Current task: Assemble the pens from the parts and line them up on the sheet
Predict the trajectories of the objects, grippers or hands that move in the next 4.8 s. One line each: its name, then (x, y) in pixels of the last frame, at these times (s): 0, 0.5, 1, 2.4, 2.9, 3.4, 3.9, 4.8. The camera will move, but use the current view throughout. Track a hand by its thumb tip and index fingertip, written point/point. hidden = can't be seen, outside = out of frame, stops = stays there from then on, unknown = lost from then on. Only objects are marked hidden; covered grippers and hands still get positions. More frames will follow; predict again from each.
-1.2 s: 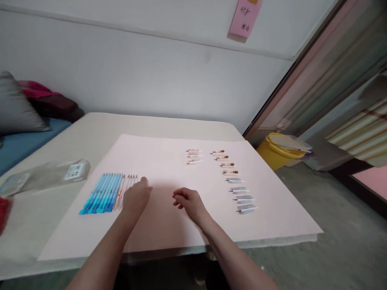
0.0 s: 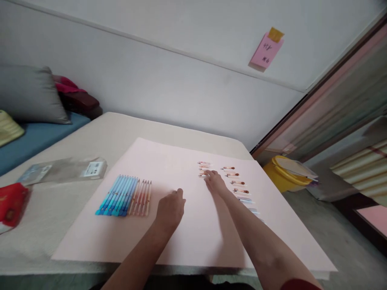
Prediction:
pink pen barrel: (205, 176) (203, 184) (197, 200) (218, 207) stops
white pen refill: (203, 177) (199, 182) (194, 197) (198, 197) (196, 200) (193, 200) (191, 202) (190, 204)
pale pink pen tip section: hidden hidden (192, 199) (179, 197) (179, 195) (180, 195) (186, 199) (186, 200)
left hand: (183, 199)/(181, 199) (183, 200)/(181, 199) (181, 201)/(178, 200) (177, 197)/(179, 196) (175, 194)/(177, 193) (178, 193)/(178, 192) (187, 197)/(187, 198) (186, 198)/(184, 199)
right hand: (208, 179)/(206, 173) (207, 186)/(203, 184) (203, 203)/(201, 201) (213, 202)/(208, 202) (211, 204)/(205, 204) (207, 205)/(201, 204) (200, 207)/(195, 198) (197, 210)/(192, 204)

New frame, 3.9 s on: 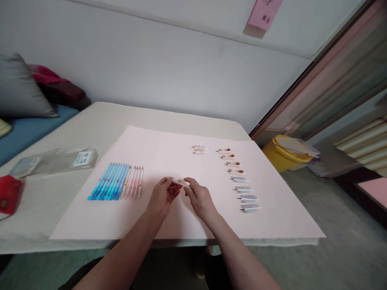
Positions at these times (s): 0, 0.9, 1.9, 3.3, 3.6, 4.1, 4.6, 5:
pink pen barrel: (191, 182) (191, 182) (182, 184) (180, 184) (179, 185) (176, 186) stops
white pen refill: (180, 184) (179, 185) (171, 179) (173, 180) hidden hidden hidden hidden
pale pink pen tip section: (173, 180) (173, 181) (157, 174) (166, 174) (164, 175) stops
left hand: (174, 178)/(174, 179) (173, 179)/(171, 180) (160, 173)/(157, 174) (170, 174)/(169, 174) (169, 173)/(168, 176) (167, 173)/(165, 170) (168, 175)/(165, 170) (167, 174)/(163, 167)
right hand: (186, 187)/(183, 180) (184, 190)/(180, 185) (187, 188)/(185, 185) (186, 186)/(183, 189) (185, 187)/(182, 190) (184, 188)/(181, 192) (183, 189)/(181, 195) (183, 189)/(181, 197)

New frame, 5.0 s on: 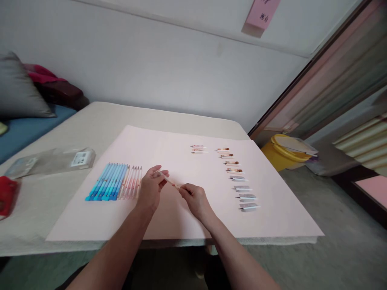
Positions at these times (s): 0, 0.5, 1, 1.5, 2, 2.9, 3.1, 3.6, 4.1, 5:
pink pen barrel: (175, 185) (175, 185) (175, 185) (175, 185) (177, 189) (174, 190) (175, 189) (156, 176) (146, 186) (143, 170)
left hand: (166, 174)/(162, 166) (167, 174)/(160, 167) (166, 172)/(161, 167) (168, 173)/(161, 168) (168, 174)/(162, 165) (168, 173)/(161, 167) (173, 177)/(169, 172) (160, 180)/(157, 171) (171, 192)/(172, 183) (147, 183)/(151, 183)
right hand: (182, 189)/(180, 196) (182, 188)/(180, 194) (182, 188)/(180, 195) (181, 189)/(179, 196) (180, 190)/(177, 195) (177, 192)/(174, 195) (177, 188)/(174, 192) (179, 188)/(175, 189) (182, 186)/(179, 187) (181, 187)/(179, 188)

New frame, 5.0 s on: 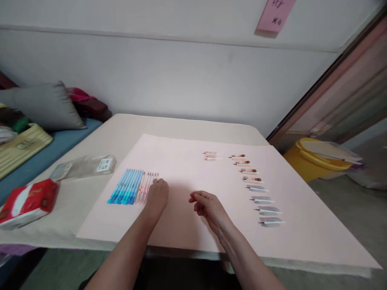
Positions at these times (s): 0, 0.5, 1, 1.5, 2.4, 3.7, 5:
pink pen barrel: (157, 177) (153, 187) stops
white pen refill: (213, 159) (213, 159) (210, 158) (198, 170) (196, 190) (193, 187) (192, 190)
pale pink pen tip section: hidden hidden hidden hidden (192, 189) (174, 179) (181, 185)
left hand: (160, 189)/(164, 190) (176, 192)/(179, 192) (176, 191)/(179, 191) (179, 192)/(181, 191) (190, 188)/(189, 186) (169, 177)/(168, 178) (184, 182)/(181, 184)
right hand: (194, 195)/(191, 196) (206, 184)/(205, 185) (213, 163)/(216, 157) (204, 171)/(204, 173) (198, 193)/(198, 190) (208, 192)/(206, 191) (201, 192)/(201, 192)

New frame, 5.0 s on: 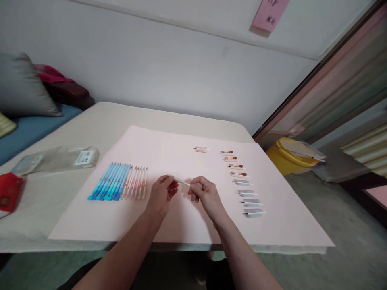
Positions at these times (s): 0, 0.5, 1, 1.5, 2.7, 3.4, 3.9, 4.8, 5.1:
white pen refill: (184, 184) (181, 183) (174, 178) (168, 172) (162, 170) (169, 173) (171, 175) hidden hidden
pale pink pen tip section: (171, 179) (172, 176) (162, 172) (155, 168) (147, 167) (154, 168) (161, 170) (162, 170) (164, 169)
pink pen barrel: (201, 151) (201, 151) (201, 151) (200, 150) (183, 173) (186, 177) (186, 179) (183, 179) (185, 182)
left hand: (175, 176)/(172, 178) (178, 177)/(177, 179) (169, 173)/(167, 174) (162, 169)/(160, 170) (154, 166)/(151, 167) (162, 168)/(159, 170) (169, 171)/(168, 173) (170, 172)/(169, 173) (172, 172)/(172, 173)
right hand: (192, 186)/(192, 186) (187, 188)/(188, 188) (199, 172)/(199, 174) (202, 157)/(204, 150) (190, 177)/(189, 177) (191, 179)/(190, 178) (193, 181)/(192, 180) (194, 179)/(191, 188) (194, 178)/(190, 192)

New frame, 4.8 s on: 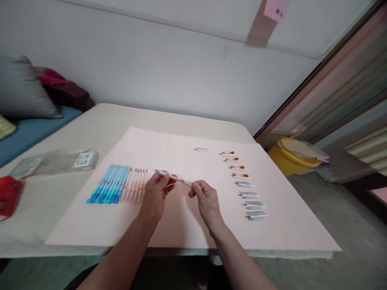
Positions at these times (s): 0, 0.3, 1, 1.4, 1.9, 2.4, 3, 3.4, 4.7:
right hand: (195, 182)/(191, 192) (195, 181)/(191, 195) (193, 182)/(190, 194) (189, 186)/(187, 194) stops

